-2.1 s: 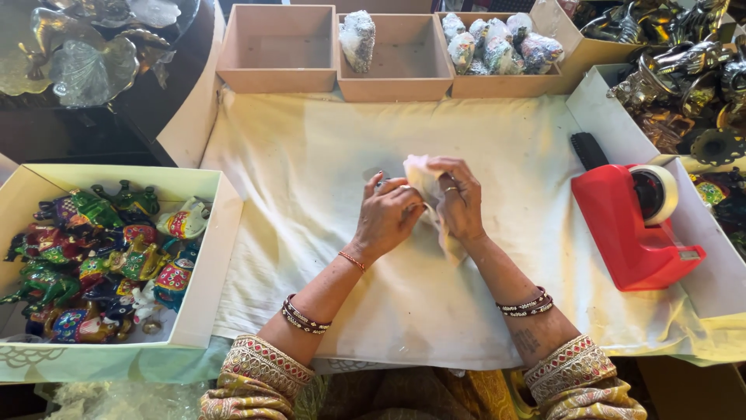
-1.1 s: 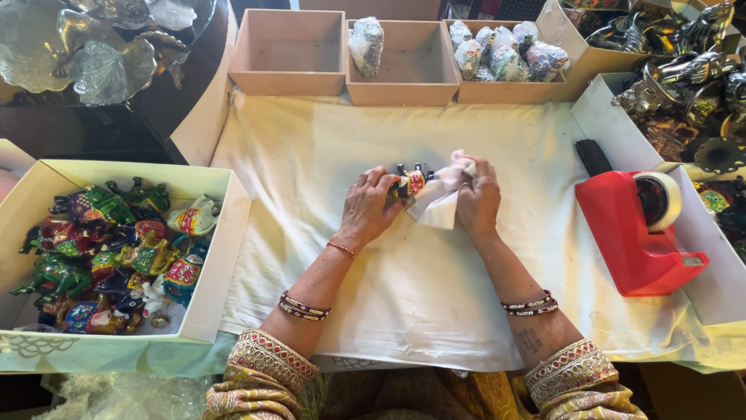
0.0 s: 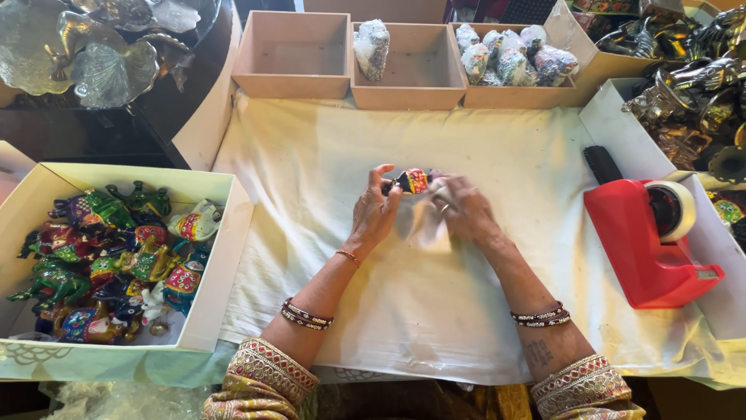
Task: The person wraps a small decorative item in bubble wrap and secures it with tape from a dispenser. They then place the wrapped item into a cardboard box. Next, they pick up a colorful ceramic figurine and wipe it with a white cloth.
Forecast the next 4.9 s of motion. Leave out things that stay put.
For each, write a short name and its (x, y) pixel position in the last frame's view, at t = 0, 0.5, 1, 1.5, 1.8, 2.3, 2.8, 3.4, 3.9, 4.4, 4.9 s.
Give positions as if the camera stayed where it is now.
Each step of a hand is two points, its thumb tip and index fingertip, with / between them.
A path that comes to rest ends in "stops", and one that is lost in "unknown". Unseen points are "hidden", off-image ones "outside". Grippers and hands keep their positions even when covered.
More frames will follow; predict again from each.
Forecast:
dark painted elephant figurine: (410, 182) (410, 179) (419, 190) (431, 203) (433, 206) (436, 210) (423, 216) (426, 214) (429, 212) (434, 216) (414, 205)
white wiping cloth: (429, 213) (431, 222) (410, 192) (445, 189) (397, 200) (442, 196) (417, 201) (409, 205) (439, 192) (438, 196) (425, 197)
left hand: (399, 188)/(389, 166) (392, 178)/(392, 168) (424, 213)/(418, 207) (423, 202)/(422, 189) (421, 213)/(421, 205) (434, 217)/(432, 193) (431, 228)/(418, 224) (423, 228)/(420, 226) (431, 223)/(429, 194) (436, 232)/(427, 203) (422, 210)/(418, 198)
right hand: (437, 202)/(435, 175) (446, 217)/(441, 211) (419, 207)/(414, 188) (455, 180)/(452, 184) (406, 218)/(401, 201) (449, 177)/(438, 189) (426, 187)/(425, 192) (416, 198)/(417, 197) (456, 175)/(450, 182) (452, 178)/(447, 189) (440, 180)/(435, 185)

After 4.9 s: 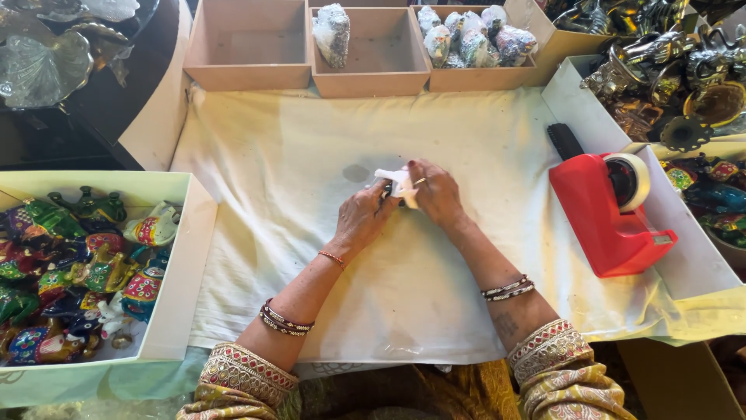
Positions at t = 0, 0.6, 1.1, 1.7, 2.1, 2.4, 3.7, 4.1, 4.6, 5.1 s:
dark painted elephant figurine: (388, 192) (387, 186) (387, 180) (386, 185) (396, 206) (390, 208) hidden (400, 189) stops
white wiping cloth: (399, 184) (374, 202) (417, 162) (407, 184) (408, 173) (396, 183) (390, 192) (416, 162) (381, 193) (419, 159)
left hand: (396, 198)/(391, 186) (390, 192)/(392, 185) (387, 183)/(378, 168) (395, 195)/(385, 171) (406, 222)/(391, 171) (408, 224)/(370, 156) (399, 203)/(391, 200) (403, 195)/(398, 172) (391, 193)/(400, 190) (390, 187)/(404, 176)
right hand: (412, 166)/(407, 171) (392, 188)/(388, 173) (431, 159)/(439, 157) (414, 203)/(403, 161) (410, 185)/(410, 155) (396, 190)/(394, 173) (399, 189)/(403, 167) (418, 164)/(409, 164) (389, 202)/(387, 171) (420, 158)/(403, 163)

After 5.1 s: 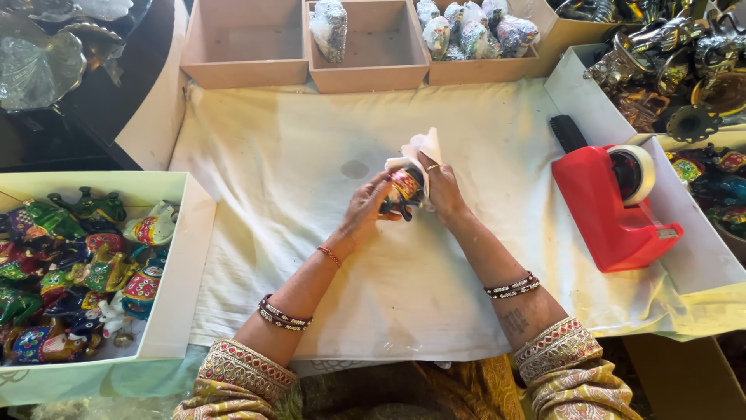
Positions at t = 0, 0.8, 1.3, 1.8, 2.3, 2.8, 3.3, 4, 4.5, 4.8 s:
dark painted elephant figurine: (402, 189) (385, 165) (390, 175) (394, 194) (387, 201) (400, 192) (402, 193) (403, 194) (402, 190) (415, 200)
white wiping cloth: (420, 154) (414, 164) (422, 167) (415, 165) (405, 177) (408, 154) (371, 193) (416, 149) (416, 149) (434, 144)
left hand: (391, 182)/(404, 171) (378, 176)/(361, 148) (401, 191)/(377, 158) (416, 207)/(396, 178) (410, 207)/(393, 176) (415, 207)/(395, 179) (402, 205)/(391, 188) (418, 210)/(403, 176) (414, 202)/(399, 170) (423, 217)/(421, 185)
right hand: (421, 152)/(403, 158) (411, 171)/(396, 162) (412, 168)/(401, 161) (400, 173)/(407, 167) (415, 173)/(412, 159) (417, 166)/(410, 167) (378, 203)/(374, 169) (423, 153)/(410, 166) (421, 158)/(414, 163) (438, 144)/(430, 151)

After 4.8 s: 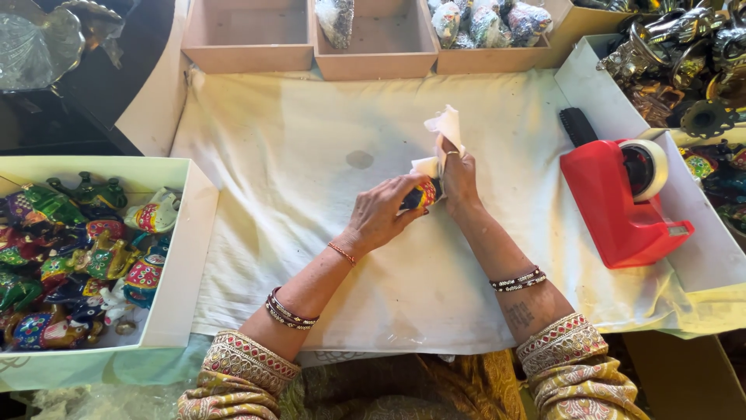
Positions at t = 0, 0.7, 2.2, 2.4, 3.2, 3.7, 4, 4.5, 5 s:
dark painted elephant figurine: (421, 194) (406, 184) (404, 144) (387, 163) (404, 173) (415, 179) (415, 183) (413, 190) (412, 191)
white wiping cloth: (441, 136) (421, 144) (411, 157) (412, 160) (388, 179) (430, 133) (408, 174) (410, 149) (378, 192)
left hand: (429, 212)/(428, 178) (415, 198)/(401, 167) (387, 169)/(398, 156) (375, 159)/(364, 142) (401, 200)/(402, 188) (411, 190)/(408, 161) (411, 192)/(407, 180) (415, 196)/(411, 179) (406, 197)/(403, 180)
right hand: (445, 137)/(436, 144) (426, 151)/(419, 155) (416, 165)/(421, 135) (412, 163)/(407, 143) (392, 182)/(391, 161) (435, 141)/(421, 153) (408, 173)/(414, 159) (420, 154)/(419, 155) (394, 200)/(389, 172)

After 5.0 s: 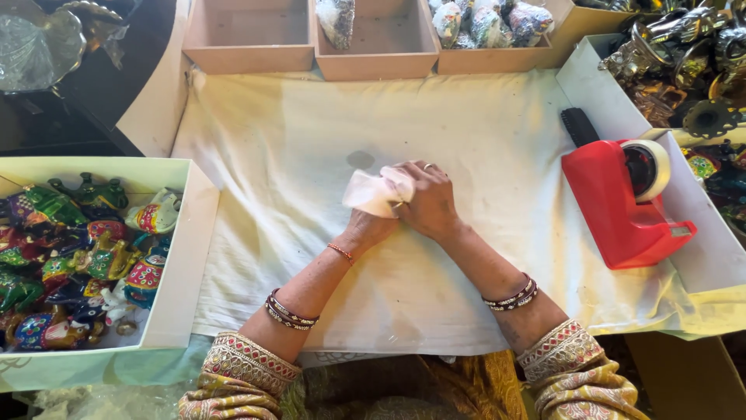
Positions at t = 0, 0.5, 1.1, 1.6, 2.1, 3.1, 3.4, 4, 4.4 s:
white wiping cloth: (379, 190) (408, 145) (385, 176) (438, 137) (401, 157) (427, 146) (400, 174) (436, 140) (397, 162)
left hand: (406, 196)/(403, 179) (415, 195)/(412, 187) (399, 199)/(399, 186) (412, 194)/(409, 174) (412, 195)/(403, 193) (413, 196)/(411, 173) (413, 197)/(406, 192) (414, 195)/(414, 173) (407, 200)/(397, 201)
right hand: (394, 199)/(389, 171) (417, 153)/(416, 157) (400, 183)/(397, 162) (442, 143)/(439, 142) (414, 167)/(411, 163) (434, 151)/(425, 150) (412, 171)/(415, 158) (445, 155)/(440, 148) (412, 176)/(411, 155)

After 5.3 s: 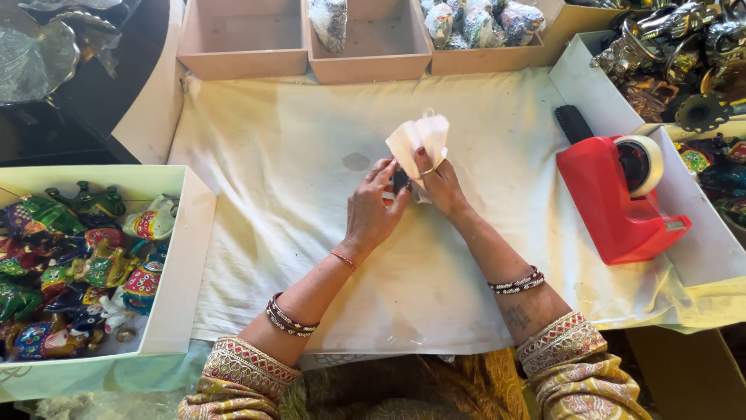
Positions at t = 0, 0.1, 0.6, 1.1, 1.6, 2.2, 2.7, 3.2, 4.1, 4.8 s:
dark painted elephant figurine: (401, 180) (401, 183) (399, 191) (394, 193) (389, 195) hidden hidden (425, 169) stops
white wiping cloth: (420, 141) (414, 150) (406, 168) (402, 193) (386, 164) (416, 184) (404, 167) (374, 223) (369, 231) (364, 233)
left hand: (405, 185)/(395, 160) (405, 189)/(397, 161) (391, 182)/(374, 149) (400, 199)/(396, 178) (407, 200)/(397, 180) (408, 203)/(407, 182) (414, 200)/(403, 182) (389, 184)/(382, 156) (395, 188)/(393, 191) (386, 192)/(399, 183)
right hand: (420, 150)/(410, 149) (401, 165)/(400, 148) (400, 183)/(402, 163) (401, 172)/(407, 152) (397, 174)/(406, 164) (403, 181)/(418, 160) (406, 169)/(416, 151) (369, 219)/(371, 188) (379, 225)/(382, 209) (372, 226)/(360, 200)

